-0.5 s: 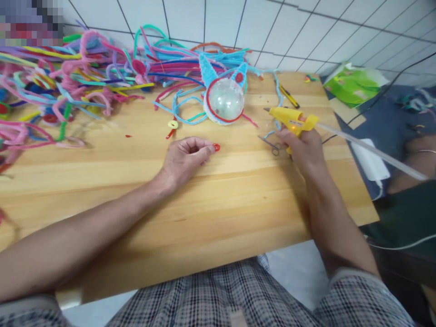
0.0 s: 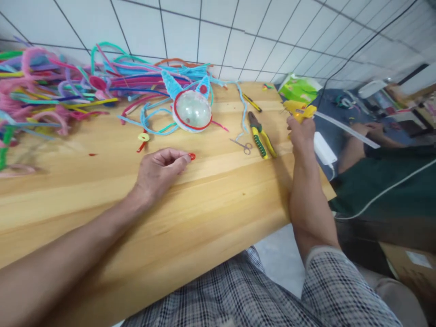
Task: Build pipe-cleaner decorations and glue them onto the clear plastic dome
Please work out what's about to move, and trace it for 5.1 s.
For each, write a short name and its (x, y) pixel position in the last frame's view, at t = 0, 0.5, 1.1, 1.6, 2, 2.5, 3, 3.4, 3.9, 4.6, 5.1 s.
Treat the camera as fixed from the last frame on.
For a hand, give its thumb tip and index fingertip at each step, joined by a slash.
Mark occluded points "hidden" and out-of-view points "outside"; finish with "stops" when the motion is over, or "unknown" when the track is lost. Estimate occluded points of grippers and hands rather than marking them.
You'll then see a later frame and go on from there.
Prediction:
yellow hot glue gun: (269, 124) (283, 123) stops
small red button decoration: (192, 156) (193, 155) (195, 154) (200, 160) stops
left hand: (193, 157)/(188, 160) (195, 156)/(189, 159) (196, 155)/(192, 159) (203, 164)/(199, 164) (203, 164)/(198, 165) (203, 164)/(199, 166) (202, 165)/(199, 165) stops

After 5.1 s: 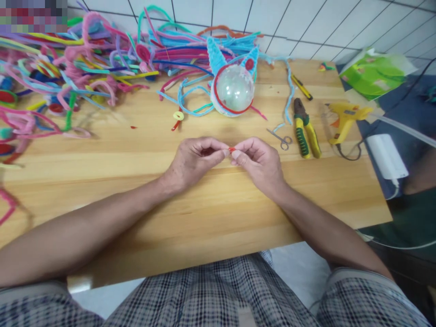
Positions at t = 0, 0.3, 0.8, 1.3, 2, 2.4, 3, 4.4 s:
small red button decoration: (232, 150) (235, 156) (237, 157) (235, 155) stops
left hand: (233, 152)/(230, 154) (231, 159)/(235, 162) (229, 163)/(239, 162) (230, 158)/(236, 160) (230, 153)/(232, 155) (231, 156)/(234, 158) stops
right hand: (227, 152)/(233, 155) (236, 155)/(236, 158) (236, 157)/(237, 149) (233, 156)/(235, 153) (232, 153)/(235, 155) (234, 156)/(235, 157) stops

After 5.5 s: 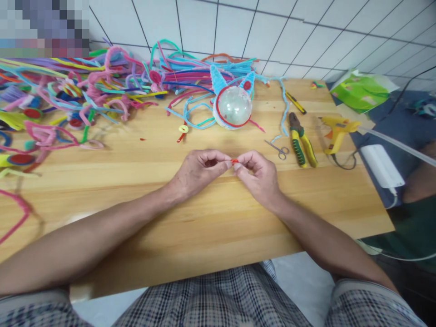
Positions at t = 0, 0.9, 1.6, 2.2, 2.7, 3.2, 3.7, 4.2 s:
left hand: (236, 165)/(233, 167) (234, 164)/(230, 167) (233, 164)/(231, 167) (226, 164)/(230, 170) (227, 164)/(230, 170) (225, 163)/(229, 168) (230, 163)/(231, 167) (230, 165)/(230, 169)
right hand: (233, 164)/(236, 167) (232, 164)/(236, 162) (232, 164)/(235, 157) (232, 159)/(235, 162) (233, 156)/(235, 160) (234, 159)/(235, 156) (230, 161)/(232, 161) (228, 164)/(231, 159)

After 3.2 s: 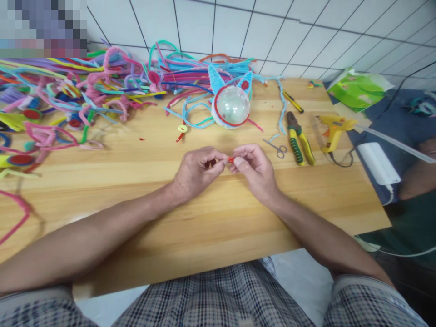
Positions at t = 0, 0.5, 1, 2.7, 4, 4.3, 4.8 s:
yellow hot glue gun: (336, 127) (336, 127) (336, 127) hidden (249, 164) stops
small red button decoration: (231, 161) (231, 159) (231, 160) (220, 144) stops
left hand: (224, 162)/(228, 167) (229, 162)/(230, 165) (229, 164)/(229, 167) (220, 148)/(216, 151) stops

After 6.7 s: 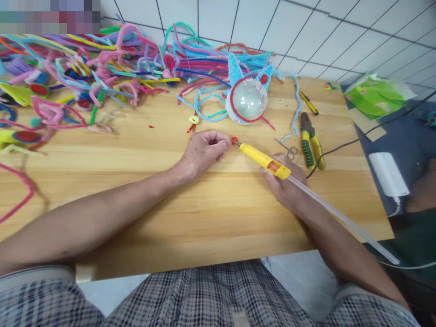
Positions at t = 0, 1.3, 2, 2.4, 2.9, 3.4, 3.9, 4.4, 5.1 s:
yellow hot glue gun: (266, 161) (359, 141) stops
small red button decoration: (234, 140) (230, 132) (244, 127) (246, 129) (249, 136) (251, 136) (263, 68) (253, 76) (244, 84)
left hand: (232, 143)/(229, 146) (228, 137)/(225, 140) (251, 129)/(237, 140) (256, 131)/(240, 145) (258, 139)/(242, 151) (255, 139)/(244, 149) (219, 92)/(217, 92) (237, 85)/(233, 80) (239, 88)/(239, 85)

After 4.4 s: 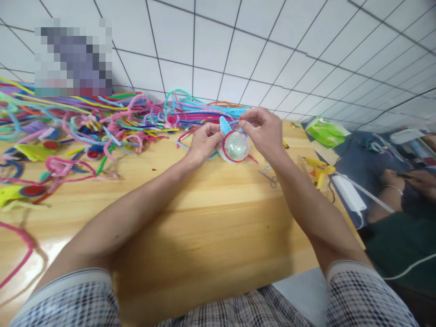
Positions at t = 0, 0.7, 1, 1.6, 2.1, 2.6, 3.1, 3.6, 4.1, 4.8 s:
small red button decoration: (237, 132) (230, 133) (230, 133) hidden hidden (228, 136) stops
left hand: (226, 134)/(222, 131) (227, 136)/(227, 135) (228, 136)/(227, 136) (226, 138)/(225, 138) (225, 131)/(223, 138) (225, 131)/(221, 140) (228, 130)/(222, 140) (230, 129)/(224, 140) (229, 130)/(223, 141) (226, 132)/(220, 142)
right hand: (235, 118)/(240, 120) (230, 131)/(229, 131) (230, 131)/(228, 130) (230, 131)/(226, 132) (226, 133)/(224, 126) (234, 132)/(231, 125) (227, 133)/(227, 127) stops

